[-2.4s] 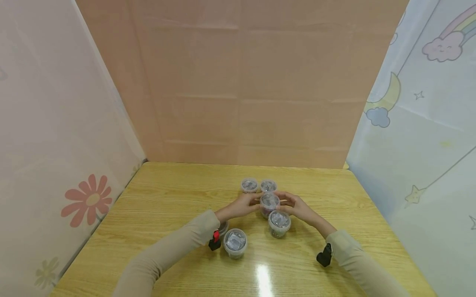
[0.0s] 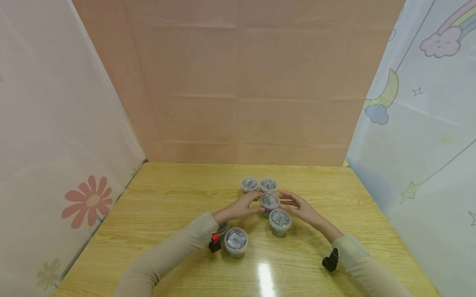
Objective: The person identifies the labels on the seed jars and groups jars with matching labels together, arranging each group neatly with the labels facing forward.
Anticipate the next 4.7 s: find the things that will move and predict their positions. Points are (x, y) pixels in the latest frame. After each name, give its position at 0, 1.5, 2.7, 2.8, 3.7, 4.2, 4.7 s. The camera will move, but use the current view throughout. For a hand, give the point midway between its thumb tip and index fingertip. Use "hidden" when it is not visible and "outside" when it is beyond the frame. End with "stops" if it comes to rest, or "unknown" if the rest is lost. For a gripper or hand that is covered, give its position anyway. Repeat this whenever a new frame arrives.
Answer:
left hand: (270, 203) (271, 216) (277, 222) (278, 222) (277, 220) (275, 216) (273, 211)
right hand: (287, 202) (288, 216) (288, 221) (288, 221) (287, 220) (287, 216) (285, 213)

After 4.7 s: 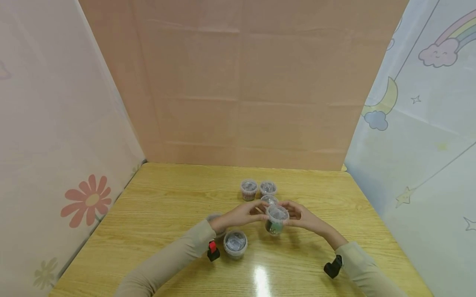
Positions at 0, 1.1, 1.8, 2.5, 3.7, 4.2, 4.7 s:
clear seed jar with green label: (277, 219) (272, 213) (269, 212) (267, 208) (264, 205) (262, 204) (260, 204)
left hand: (273, 214) (274, 211) (271, 211) (270, 206) (265, 202) stops
right hand: (285, 216) (281, 209) (278, 209) (276, 206) (274, 205) stops

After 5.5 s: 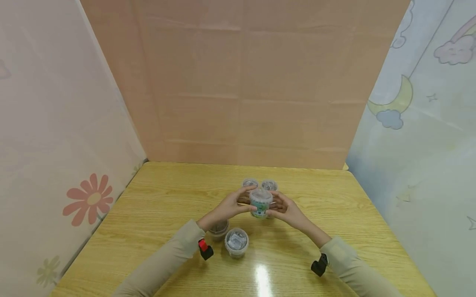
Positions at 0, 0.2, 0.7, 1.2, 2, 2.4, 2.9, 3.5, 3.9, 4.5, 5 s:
clear seed jar with green label: (260, 203) (259, 202) (254, 200) (251, 199) (243, 198) (239, 196) (236, 196) (233, 196) (230, 196) (226, 197) (224, 198)
left hand: (260, 199) (260, 199) (255, 196) (251, 195) (243, 194) (239, 193) (235, 193) (232, 194) (230, 194) (225, 196) (223, 196)
right hand: (271, 204) (270, 203) (267, 198) (265, 195) (256, 196) (250, 195) (247, 194) (243, 195) (240, 195) (235, 197) (233, 197)

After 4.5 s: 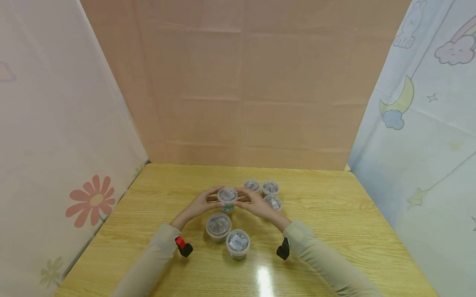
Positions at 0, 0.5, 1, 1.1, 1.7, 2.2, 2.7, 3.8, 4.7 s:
clear seed jar with green label: (228, 199) (225, 200) (223, 201) (222, 201) (219, 201) (217, 201) stops
left hand: (226, 197) (224, 198) (222, 199) (221, 200) (218, 201) (215, 201) (213, 202) (210, 201) (208, 200)
right hand: (236, 198) (234, 198) (232, 200) (232, 200) (227, 201) (226, 201) (224, 202) (224, 201) (230, 203)

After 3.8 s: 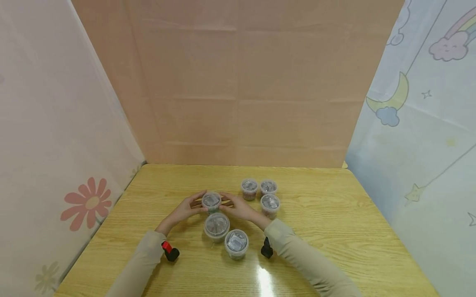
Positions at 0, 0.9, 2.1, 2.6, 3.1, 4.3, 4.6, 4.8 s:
left hand: (208, 202) (205, 201) (208, 201) (208, 204) (210, 206) (212, 210) (214, 212) (216, 213)
right hand: (222, 202) (228, 203) (232, 207) (235, 209) (238, 210) (242, 213) stops

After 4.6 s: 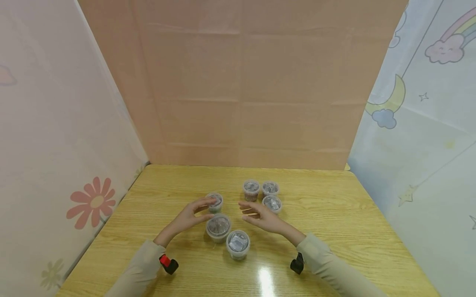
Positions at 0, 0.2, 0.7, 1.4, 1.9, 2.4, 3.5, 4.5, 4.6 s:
left hand: (216, 211) (218, 213) (222, 219) (229, 227) (231, 232) (234, 236) (235, 242) (238, 238) (238, 237)
right hand: (244, 213) (245, 214) (246, 220) (247, 228) (247, 234) (246, 238) (244, 247) (247, 239) (247, 238)

